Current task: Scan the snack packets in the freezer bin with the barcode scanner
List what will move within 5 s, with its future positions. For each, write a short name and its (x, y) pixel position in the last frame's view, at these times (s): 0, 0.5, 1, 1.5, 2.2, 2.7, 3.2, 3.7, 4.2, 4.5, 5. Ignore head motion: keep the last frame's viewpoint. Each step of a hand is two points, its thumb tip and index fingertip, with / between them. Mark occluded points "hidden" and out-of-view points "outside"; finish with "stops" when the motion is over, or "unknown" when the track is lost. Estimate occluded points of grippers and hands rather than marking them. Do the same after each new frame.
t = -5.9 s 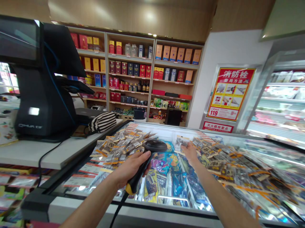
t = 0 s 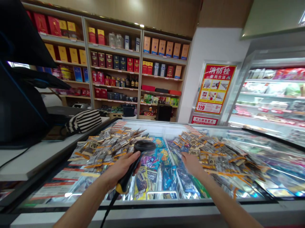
black and yellow barcode scanner: (137, 159) (135, 160) (136, 159) (120, 155) (127, 154) (131, 156) (131, 157) (133, 157) (117, 158) (117, 157) (128, 153)
clear snack packet with orange edges: hidden (172, 143) (171, 144) (160, 147) hidden hidden hidden hidden hidden hidden hidden
clear snack packet with orange edges: hidden hidden hidden hidden hidden (171, 148) (168, 143) (169, 143) (151, 145) (142, 144) hidden
left hand: (141, 152)/(141, 166) (139, 152)/(140, 165) (140, 150)/(141, 163) (125, 148)/(126, 160) (131, 146)/(131, 158) (135, 148)/(134, 161) (134, 149)/(134, 161) (137, 149)/(139, 160) (122, 149)/(123, 161) (122, 150)/(122, 162) (133, 147)/(132, 159)
right hand: (183, 156)/(180, 157) (174, 144)/(173, 141) (172, 146)/(172, 143) (162, 142)/(163, 140) (164, 140)/(168, 137) (169, 147)/(171, 146) (167, 146)/(168, 144) (169, 146)/(170, 145) (154, 142)/(156, 139) (144, 139)/(148, 138) (175, 138)/(180, 136)

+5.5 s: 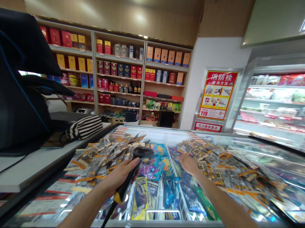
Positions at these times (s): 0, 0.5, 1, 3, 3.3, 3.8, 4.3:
black and yellow barcode scanner: (135, 166) (135, 162) (138, 167) (112, 166) (108, 169) (122, 168) (125, 168)
clear snack packet with orange edges: hidden hidden hidden hidden hidden (180, 154) (170, 158)
left hand: (139, 158)/(138, 173) (140, 156)/(138, 171) (144, 160)/(144, 173) (118, 157)/(119, 167) (114, 159)/(115, 172) (127, 159)/(127, 174) (130, 159)/(130, 173)
right hand: (179, 156)/(180, 158) (175, 148)/(177, 147) (190, 162)/(197, 162) unknown

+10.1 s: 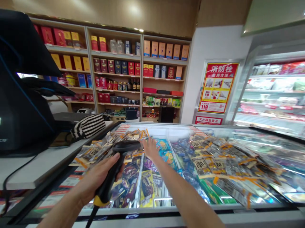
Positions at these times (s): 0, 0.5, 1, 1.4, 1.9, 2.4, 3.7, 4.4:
black and yellow barcode scanner: (117, 162) (147, 161) (156, 151) (154, 149) (155, 151) (155, 152) (130, 142) (143, 146)
clear snack packet with orange edges: hidden hidden (183, 139) (181, 141) (181, 140) (180, 140) (144, 143) (152, 145)
left hand: (122, 155)/(124, 165) (151, 154)/(151, 163) (160, 143)/(160, 151) (156, 144)/(158, 152) (156, 144)/(159, 151) (157, 145)/(158, 154) (136, 135)/(133, 142) (149, 139)/(147, 149)
right hand: (144, 141)/(150, 138) (190, 168)/(190, 158) (187, 146)/(184, 139) (185, 144)/(185, 140) (184, 144)/(184, 142) (184, 144)/(185, 142) (147, 143)/(150, 141) (193, 147)/(190, 143)

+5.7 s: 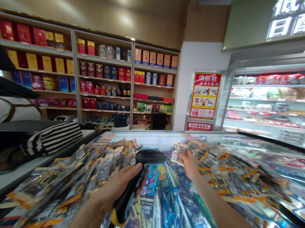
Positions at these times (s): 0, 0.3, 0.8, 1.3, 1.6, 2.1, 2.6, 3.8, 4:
black and yellow barcode scanner: (138, 176) (135, 172) (129, 167) (111, 160) (90, 169) (107, 169) (133, 167) (129, 174) (129, 175)
clear snack packet with orange edges: (179, 154) (177, 155) (175, 157) (169, 158) (144, 163) (137, 164) hidden hidden hidden
clear snack packet with orange edges: hidden hidden hidden hidden hidden hidden (206, 155) (178, 159) (176, 156)
left hand: (143, 164)/(146, 175) (139, 162)/(145, 171) (133, 157)/(137, 169) (118, 150)/(117, 162) (101, 156)/(100, 170) (116, 158)/(113, 176) (138, 159)/(138, 174) (133, 164)/(138, 179) (133, 164)/(137, 180)
right hand: (180, 154)/(180, 149) (178, 155)/(179, 150) (178, 156)/(178, 151) (172, 157)/(175, 148) (153, 154)/(155, 150) (166, 151)/(171, 147) (204, 160)/(206, 154) (179, 154)/(178, 150) (179, 154)/(179, 148)

